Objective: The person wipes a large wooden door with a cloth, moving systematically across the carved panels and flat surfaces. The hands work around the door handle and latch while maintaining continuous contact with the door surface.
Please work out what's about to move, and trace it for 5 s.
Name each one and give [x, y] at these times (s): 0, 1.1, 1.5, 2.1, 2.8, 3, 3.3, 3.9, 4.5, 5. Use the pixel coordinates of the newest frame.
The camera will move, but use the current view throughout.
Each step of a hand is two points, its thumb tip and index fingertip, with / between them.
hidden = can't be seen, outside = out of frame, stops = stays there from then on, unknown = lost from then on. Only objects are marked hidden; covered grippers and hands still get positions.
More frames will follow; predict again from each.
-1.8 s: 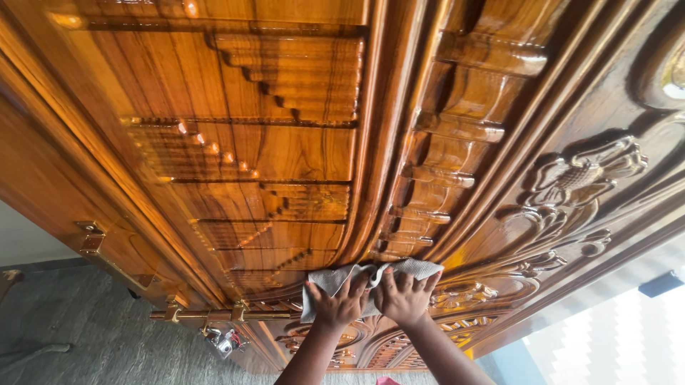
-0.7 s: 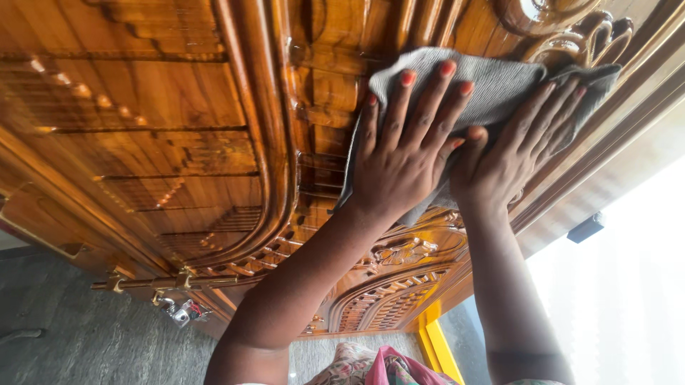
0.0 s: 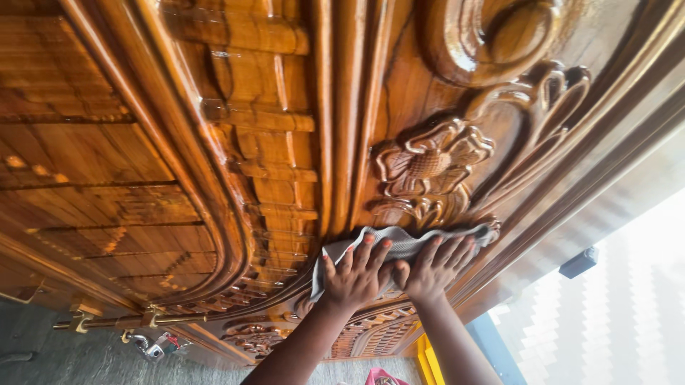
gray cleaning cloth: [398, 252] [546, 156] [544, 192] [468, 281] [534, 231] [610, 171] [618, 189] [496, 298] [463, 301] [491, 183]
left hand: [394, 268]/[388, 241] [545, 180]/[547, 127] [530, 214]/[533, 170] [468, 291]/[479, 274] [529, 250]/[547, 221] [607, 193]/[626, 155] [625, 217]/[648, 180] [497, 307]/[514, 292] [460, 308]/[475, 297] [479, 208]/[471, 167]
right hand: [400, 266]/[441, 237] [561, 161]/[602, 108] [552, 202]/[586, 155] [464, 285]/[481, 265] [534, 241]/[553, 213] [628, 180]/[664, 139] [638, 202]/outside [493, 298]/[512, 282] [451, 305]/[471, 283] [488, 205]/[540, 151]

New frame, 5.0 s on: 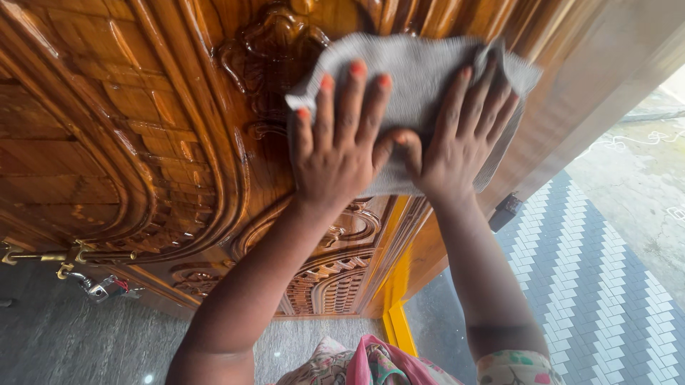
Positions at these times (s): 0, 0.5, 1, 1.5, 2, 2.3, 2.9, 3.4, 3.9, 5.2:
gray cleaning cloth: [409, 109] [370, 188] [342, 240] [302, 242] [267, 201] [194, 144] [156, 153] [161, 233] [181, 233] outside
left hand: [394, 139]/[379, 85] [365, 209]/[357, 171] [337, 249]/[333, 227] [306, 253]/[288, 234] [266, 214]/[237, 180] [194, 164]/[137, 115] [146, 160]/[99, 115] [152, 234]/[123, 211] [174, 239]/[148, 215] outside
right hand: [406, 136]/[470, 75] [367, 208]/[412, 170] [335, 247]/[361, 226] [305, 259]/[314, 240] [270, 218]/[277, 187] [198, 170]/[228, 119] [173, 164]/[205, 124] [179, 235]/[190, 211] [192, 243]/[201, 225] outside

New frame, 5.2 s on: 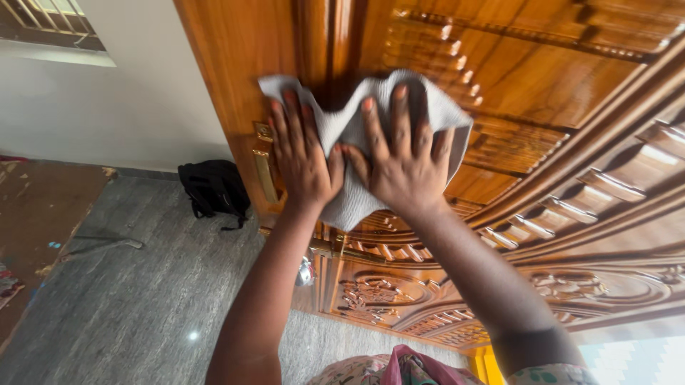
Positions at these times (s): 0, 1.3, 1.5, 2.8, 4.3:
gray cleaning cloth: [351, 144] [362, 233] [385, 237] [529, 192] [449, 247]
left hand: [337, 146]/[304, 105] [352, 242]/[352, 217] [371, 242]/[373, 218] [520, 204]/[512, 157] [446, 256]/[438, 230]
right hand: [348, 147]/[371, 98] [357, 242]/[362, 220] [379, 242]/[390, 222] [525, 200]/[591, 168] [450, 249]/[462, 232]

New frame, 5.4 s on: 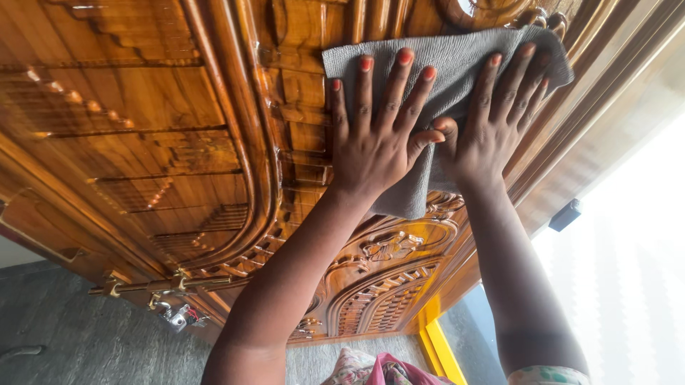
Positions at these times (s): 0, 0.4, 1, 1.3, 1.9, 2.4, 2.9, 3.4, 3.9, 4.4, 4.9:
gray cleaning cloth: [441, 107] [429, 180] [401, 236] [400, 235] [509, 147] [605, 62] [549, 128] [473, 221] [439, 248] [449, 220] [557, 104]
left hand: [438, 141]/[429, 76] [427, 205]/[423, 162] [399, 250]/[401, 226] [394, 252]/[394, 228] [512, 179]/[513, 117] [612, 62]/outside [540, 144]/[555, 100] [470, 231]/[474, 207] [436, 255]/[432, 233] [452, 226]/[443, 196] [560, 115]/[562, 55]
right hand: [446, 127]/[497, 64] [426, 195]/[456, 147] [400, 240]/[421, 214] [402, 239]/[427, 219] [504, 159]/[563, 116] [648, 37]/outside [559, 122]/[606, 75] [475, 217]/[497, 194] [443, 240]/[460, 222] [452, 221]/[457, 198] [559, 101]/[605, 49]

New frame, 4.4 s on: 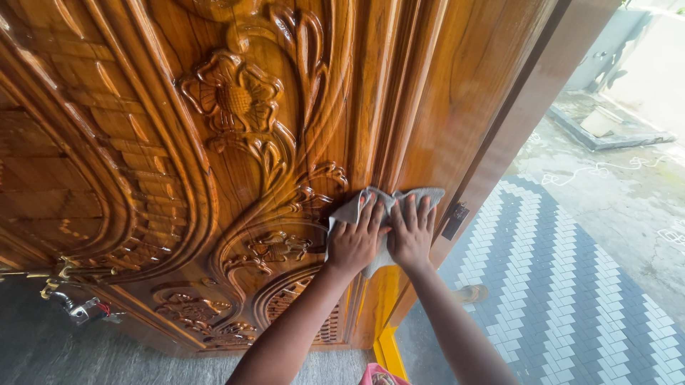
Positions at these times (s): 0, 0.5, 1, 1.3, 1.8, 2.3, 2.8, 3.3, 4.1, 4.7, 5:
gray cleaning cloth: [385, 222] [445, 105] [447, 146] [426, 200] [399, 247] [375, 285] [382, 230] [335, 97] [313, 210] [298, 257] [297, 257]
left hand: [387, 228]/[378, 199] [444, 116]/[438, 57] [445, 163]/[441, 116] [426, 209]/[415, 174] [398, 253]/[385, 231] [371, 288]/[373, 270] [385, 235]/[388, 209] [325, 114]/[300, 52] [310, 221]/[303, 197] [298, 265]/[294, 248] [296, 266]/[294, 247]
right hand: [391, 224]/[395, 201] [452, 103]/[487, 52] [459, 146]/[496, 102] [436, 198]/[461, 170] [404, 244]/[422, 226] [373, 269]/[389, 247] [392, 227]/[414, 204] [339, 100]/[382, 45] [316, 215]/[335, 188] [298, 259]/[311, 237] [295, 259]/[312, 236]

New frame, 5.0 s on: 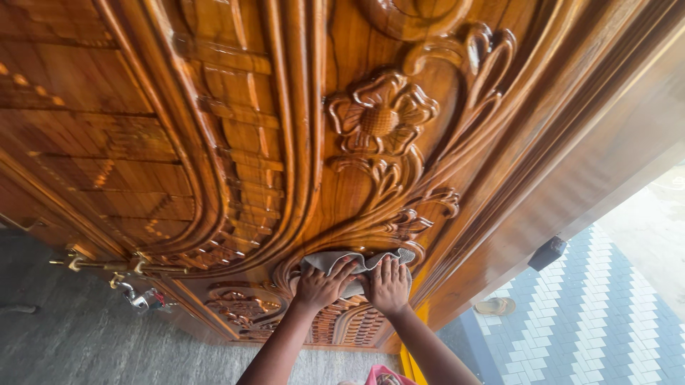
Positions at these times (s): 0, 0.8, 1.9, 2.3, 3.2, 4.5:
gray cleaning cloth: [359, 269] [329, 170] [260, 211] [247, 248] [179, 156] outside
left hand: [353, 277]/[356, 260] [331, 189]/[316, 138] [258, 222]/[234, 184] [247, 255]/[220, 236] [170, 172]/[119, 88] outside
right hand: [356, 272]/[377, 252] [334, 184]/[369, 147] [264, 215]/[290, 181] [246, 255]/[261, 226] [196, 162]/[248, 98] outside

